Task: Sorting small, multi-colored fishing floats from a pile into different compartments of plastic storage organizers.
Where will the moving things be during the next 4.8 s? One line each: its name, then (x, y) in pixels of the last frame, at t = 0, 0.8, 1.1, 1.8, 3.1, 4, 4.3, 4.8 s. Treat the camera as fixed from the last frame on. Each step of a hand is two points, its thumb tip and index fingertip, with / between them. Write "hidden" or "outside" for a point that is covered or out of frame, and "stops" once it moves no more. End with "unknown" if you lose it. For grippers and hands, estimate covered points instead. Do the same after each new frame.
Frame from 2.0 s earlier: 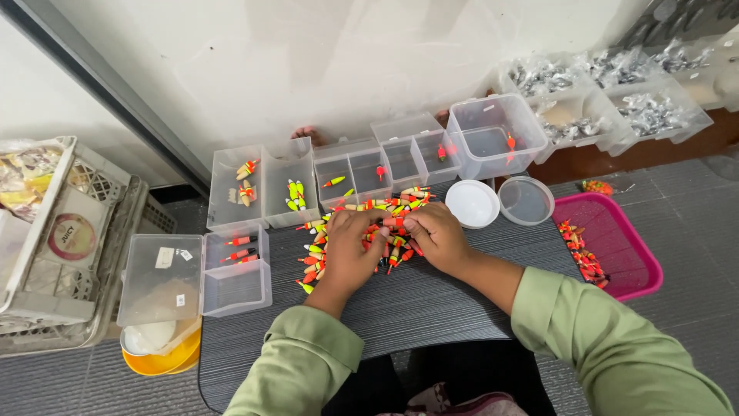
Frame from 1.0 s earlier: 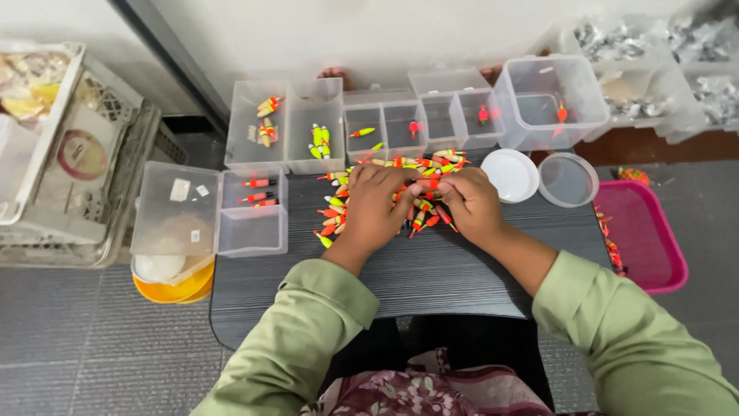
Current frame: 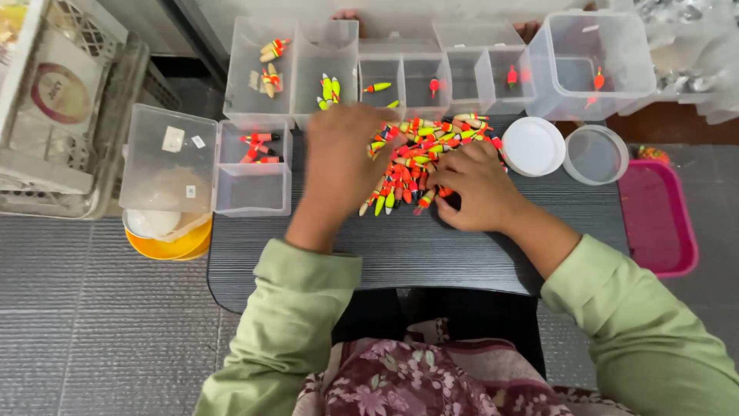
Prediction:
tan float with striped top: (426, 201) (427, 171) (435, 164) (430, 155) (437, 155) stops
left hand: (395, 144)/(397, 118) (422, 178)/(421, 160) (426, 165)/(429, 147) (419, 168)/(421, 154) (423, 162)/(423, 154) stops
right hand: (432, 200)/(434, 186) (446, 167)/(447, 161) (439, 174)/(445, 155) (446, 164)/(447, 148) (445, 166)/(448, 149) (446, 166)/(451, 150) (451, 160)/(453, 155) (452, 159)/(451, 157)

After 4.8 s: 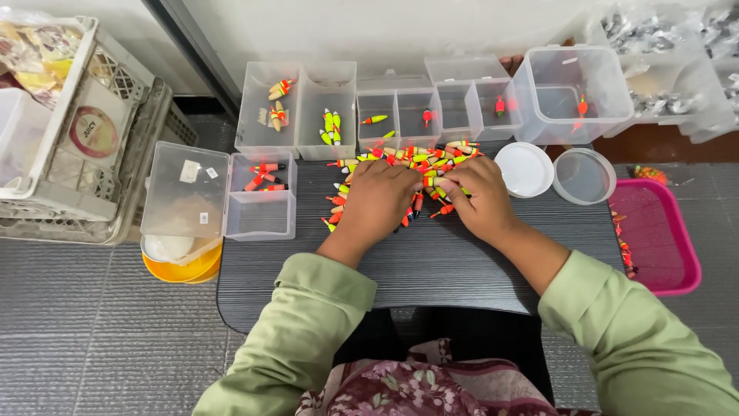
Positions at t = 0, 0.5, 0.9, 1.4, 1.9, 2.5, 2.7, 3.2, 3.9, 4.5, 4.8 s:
tan float with striped top: (432, 181) (412, 168) (286, 120) (275, 121) stops
left hand: (416, 185)/(419, 178) (404, 179)/(410, 171) (292, 133)/(293, 121) (416, 192)/(424, 176) (420, 188)/(422, 182) (435, 199)/(433, 185) (439, 195)/(439, 184) (441, 195)/(442, 180) (439, 193)/(437, 179) (439, 191)/(442, 174) (437, 189)/(436, 178)
right hand: (443, 181)/(442, 180) (436, 187)/(435, 179) (429, 202)/(435, 181) (435, 195)/(439, 184) (432, 194)/(438, 190) (444, 190)/(443, 195) (447, 189)/(446, 192) (448, 187)/(447, 190) (451, 187)/(451, 192) stops

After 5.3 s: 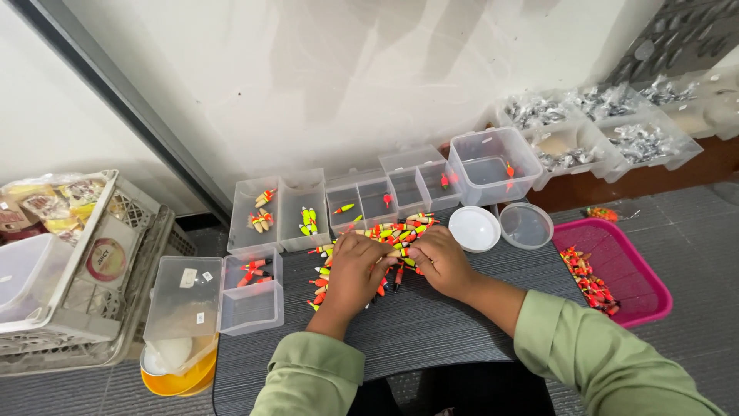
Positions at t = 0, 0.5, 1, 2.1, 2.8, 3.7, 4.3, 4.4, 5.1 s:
tan float with striped top: (398, 253) (398, 253) (400, 255) (257, 221) (260, 236) stops
orange float with black tip: hidden hidden hidden hidden (393, 272) (393, 253) stops
left hand: (395, 259)/(392, 250) (394, 260)/(393, 249) (397, 259)/(395, 250) (272, 229)/(257, 231) (382, 268)/(384, 257) (392, 259)/(390, 249) stops
right hand: (409, 250)/(413, 256) (408, 252)/(411, 257) (408, 252)/(410, 258) (396, 256)/(394, 243) (396, 277)/(395, 263) (408, 250)/(409, 257) stops

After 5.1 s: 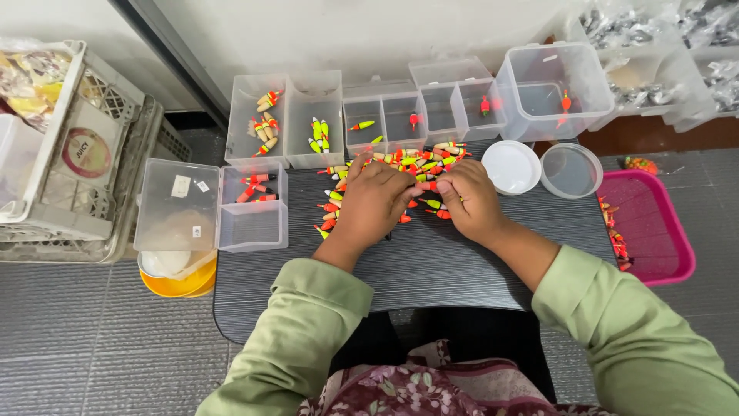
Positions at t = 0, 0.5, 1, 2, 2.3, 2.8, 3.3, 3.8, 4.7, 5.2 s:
orange float with black tip: (427, 185) (427, 184) (426, 184) (428, 184) (428, 185) (428, 184) (425, 185) (253, 186) stops
left hand: (418, 189)/(415, 181) (417, 189)/(414, 177) (417, 186)/(414, 176) (416, 188)/(415, 181) (416, 188)/(416, 181) (420, 190)/(418, 179) (418, 188)/(414, 179) (356, 151)/(354, 145) (397, 204)/(399, 194) (397, 206)/(397, 195)
right hand: (441, 182)/(439, 191) (439, 182)/(437, 187) (438, 182)/(436, 184) (440, 181)/(439, 185) (440, 182)/(440, 185) (440, 180)/(441, 188) (439, 183)/(440, 191) (422, 192)/(423, 182) (407, 208)/(411, 196) (408, 204)/(411, 192)

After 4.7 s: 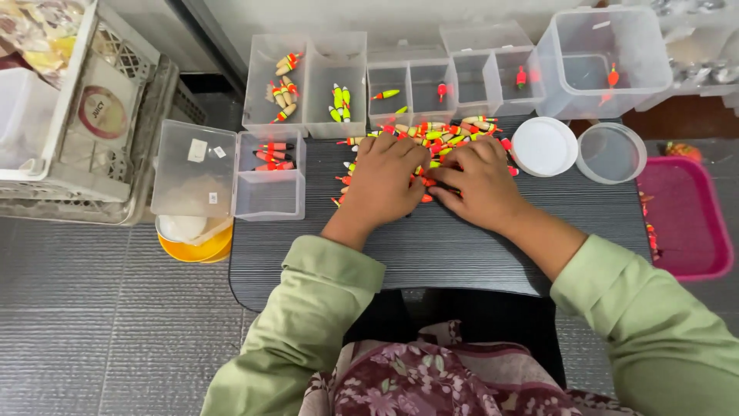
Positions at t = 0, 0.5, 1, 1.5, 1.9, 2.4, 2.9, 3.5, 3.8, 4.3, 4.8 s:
round orange float: (428, 181) (430, 177) (440, 164) (443, 163) (445, 164) (444, 164) (443, 164) (505, 122) (538, 109) (600, 86) (600, 86)
orange float with black tip: hidden hidden hidden hidden hidden hidden hidden (476, 182) (476, 182) (467, 180) (450, 167)
left hand: (418, 181)/(420, 171) (417, 183)/(418, 172) (426, 166)/(429, 158) (428, 166)/(429, 161) (431, 164)/(430, 161) (431, 163)/(431, 159) (432, 163)/(431, 159) (440, 164)/(436, 131) (435, 158)/(434, 131) (448, 174)/(450, 152) (446, 173)/(445, 161)
right hand: (428, 187)/(432, 174) (429, 182)/(433, 170) (442, 170)/(445, 156) (442, 169)/(448, 156) (441, 171)/(447, 157) (442, 171)/(450, 158) (443, 172)/(449, 156) (494, 135)/(501, 125) (598, 76)/(630, 53) (478, 194)/(481, 187) (464, 171)/(457, 167)

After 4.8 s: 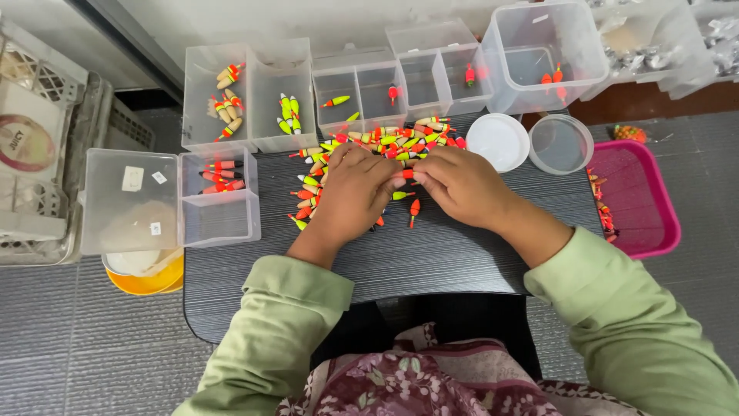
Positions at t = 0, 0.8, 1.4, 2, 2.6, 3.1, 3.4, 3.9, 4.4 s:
left hand: (402, 180)/(400, 168) (395, 170)/(388, 165) (392, 174)/(392, 159) (392, 168)/(390, 158) (391, 164)/(389, 156) (392, 166)/(390, 153) (390, 165)/(391, 151) (387, 164)/(389, 156) (393, 166)/(390, 157)

